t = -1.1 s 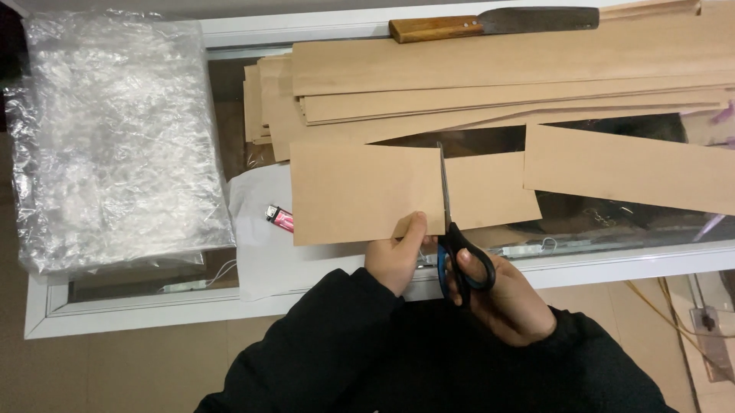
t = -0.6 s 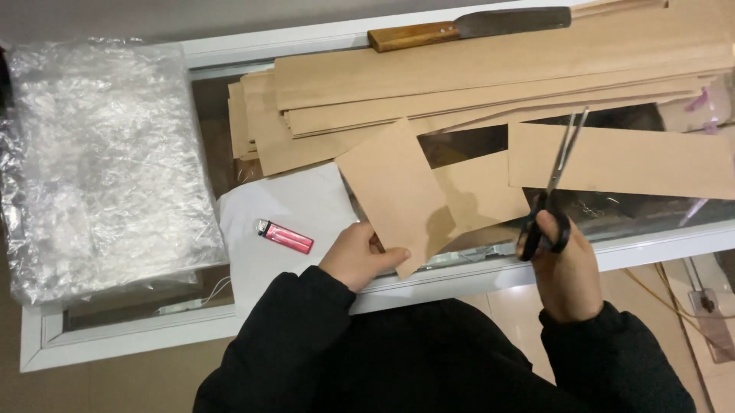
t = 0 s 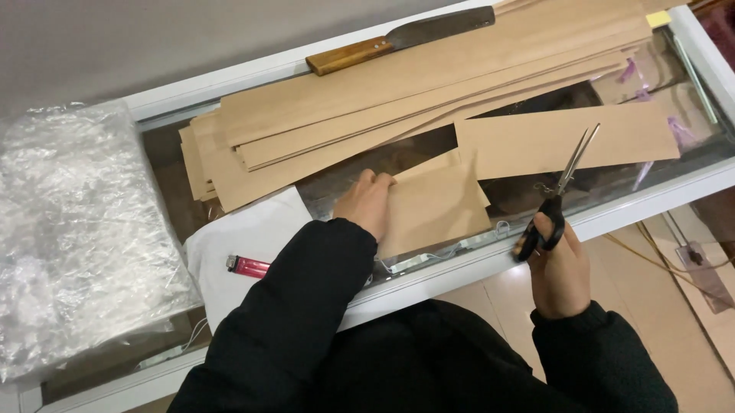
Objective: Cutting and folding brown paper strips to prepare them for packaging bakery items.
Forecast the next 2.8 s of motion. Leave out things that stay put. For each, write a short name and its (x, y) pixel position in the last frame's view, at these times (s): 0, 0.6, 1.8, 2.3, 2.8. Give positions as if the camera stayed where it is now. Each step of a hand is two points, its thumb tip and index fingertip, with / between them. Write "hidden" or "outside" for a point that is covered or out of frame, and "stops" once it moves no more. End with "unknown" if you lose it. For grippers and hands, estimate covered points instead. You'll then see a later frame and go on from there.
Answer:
black-handled scissors: (557, 201) (544, 200) hidden (602, 160) (567, 134)
cut brown paper piece: (427, 206) (425, 211) hidden hidden (224, 253)
left hand: (384, 206)/(387, 185) (381, 218)/(365, 206) unknown
right hand: (533, 215)/(535, 230) (519, 213)/(527, 207) (529, 208)/(525, 204) (601, 184)/(595, 169) (570, 167)/(575, 145)

